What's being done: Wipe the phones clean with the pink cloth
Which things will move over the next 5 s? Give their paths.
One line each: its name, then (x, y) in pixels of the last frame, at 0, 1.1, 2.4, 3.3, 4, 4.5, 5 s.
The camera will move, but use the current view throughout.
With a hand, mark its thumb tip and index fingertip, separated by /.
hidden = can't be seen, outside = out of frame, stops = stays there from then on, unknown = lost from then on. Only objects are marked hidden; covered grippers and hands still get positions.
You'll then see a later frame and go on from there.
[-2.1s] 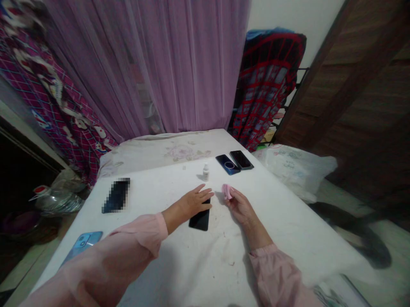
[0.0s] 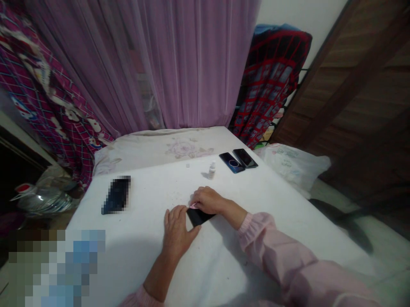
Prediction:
pink cloth: (194, 206) (224, 203) (229, 203) (207, 206) (198, 208) (204, 200) (215, 196)
left hand: (193, 223)/(189, 208) (200, 220)/(197, 204) (194, 224)/(187, 208) (196, 224)/(189, 208) (196, 224)/(191, 206) stops
right hand: (194, 206)/(191, 207) (222, 201)/(220, 205) (233, 198)/(228, 196) (208, 205)/(205, 203) (202, 209)/(196, 208) (207, 201)/(202, 200) (217, 196)/(213, 195)

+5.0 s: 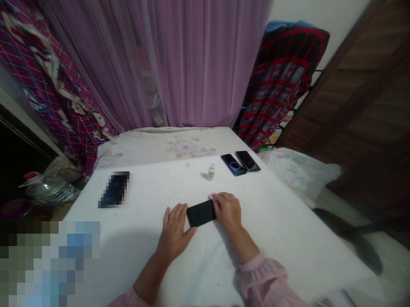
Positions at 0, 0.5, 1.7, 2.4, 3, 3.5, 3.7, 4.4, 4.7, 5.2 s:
black smartphone: (203, 213) (206, 212) (208, 212) (206, 213) (197, 219) stops
pink cloth: (213, 198) (191, 208) (197, 222) (221, 207) (217, 209) (211, 212) (211, 226) (210, 224) (205, 208) (207, 212)
left hand: (190, 225)/(189, 206) (189, 225)/(189, 207) (195, 227)/(190, 208) (194, 227)/(191, 207) (177, 231)/(179, 210) (201, 230)/(204, 213) stops
right hand: (215, 198)/(211, 196) (192, 210)/(188, 208) (198, 225)/(194, 226) (223, 208)/(218, 207) (218, 211)/(213, 210) (213, 216)/(207, 213) (215, 228)/(208, 227) (212, 226)/(207, 226) (207, 210)/(203, 210) (207, 213)/(204, 213)

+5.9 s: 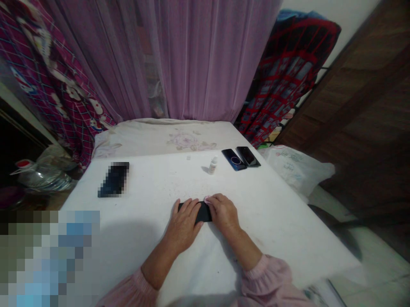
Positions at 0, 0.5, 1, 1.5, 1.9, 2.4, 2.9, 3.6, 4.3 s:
pink cloth: (208, 200) (210, 210) (211, 217) (209, 206) (204, 194) (208, 201) (211, 209) (214, 194) (212, 209)
left hand: (201, 220)/(202, 205) (201, 219)/(201, 205) (201, 219)/(201, 205) (195, 216)/(192, 197) stops
right hand: (209, 202)/(205, 201) (211, 212)/(207, 211) (213, 217)/(207, 216) (211, 207)/(206, 208) (206, 195)/(202, 195) (209, 203)/(205, 204) (212, 210)/(207, 210) (212, 193)/(210, 192) (212, 211)/(207, 209)

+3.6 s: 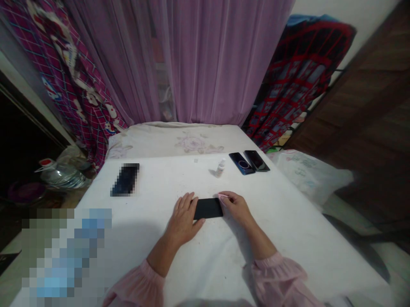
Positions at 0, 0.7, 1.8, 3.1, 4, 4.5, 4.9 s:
pink cloth: (222, 197) (219, 212) (214, 199) (216, 201) (215, 200) (219, 203) (216, 200)
right hand: (220, 195)/(217, 195) (220, 213)/(215, 212) (216, 200)/(211, 200) (217, 202)/(212, 203) (215, 200)/(211, 200) (218, 206)/(215, 208) (217, 202)/(213, 203)

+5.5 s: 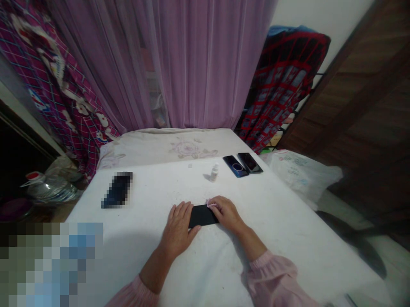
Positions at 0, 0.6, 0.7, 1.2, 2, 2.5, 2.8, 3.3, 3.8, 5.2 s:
pink cloth: (211, 205) (209, 205) (209, 204) (207, 209) (204, 205) (203, 210) (201, 209) (201, 214) (198, 209) (194, 214)
left hand: (198, 224)/(193, 205) (198, 224)/(194, 205) (198, 225)/(194, 205) (198, 224)/(194, 205) (198, 225)/(194, 205) (188, 227)/(184, 207) stops
right hand: (211, 206)/(208, 207) (209, 207)/(206, 208) (209, 206)/(206, 206) (207, 212)/(203, 213) (204, 208)/(202, 209) (203, 214)/(200, 215) (201, 211)/(198, 213) (201, 218)/(198, 220) (198, 213)/(194, 214) (194, 219)/(190, 220)

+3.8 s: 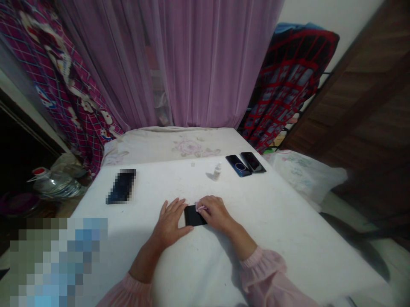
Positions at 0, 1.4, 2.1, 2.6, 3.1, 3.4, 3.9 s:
pink cloth: (200, 207) (196, 212) (193, 212) (190, 207) (194, 204) (223, 198) (219, 202)
left hand: (189, 226)/(188, 205) (190, 226)/(188, 207) (190, 227)/(188, 207) (190, 226)/(188, 204) (191, 226)/(187, 207) (196, 230)/(186, 214) (207, 236)/(202, 211)
right hand: (200, 211)/(196, 211) (196, 217)/(192, 217) (193, 217)/(189, 217) (189, 208)/(186, 208) (194, 206)/(190, 206) (222, 197)/(219, 196) (219, 205)/(215, 204)

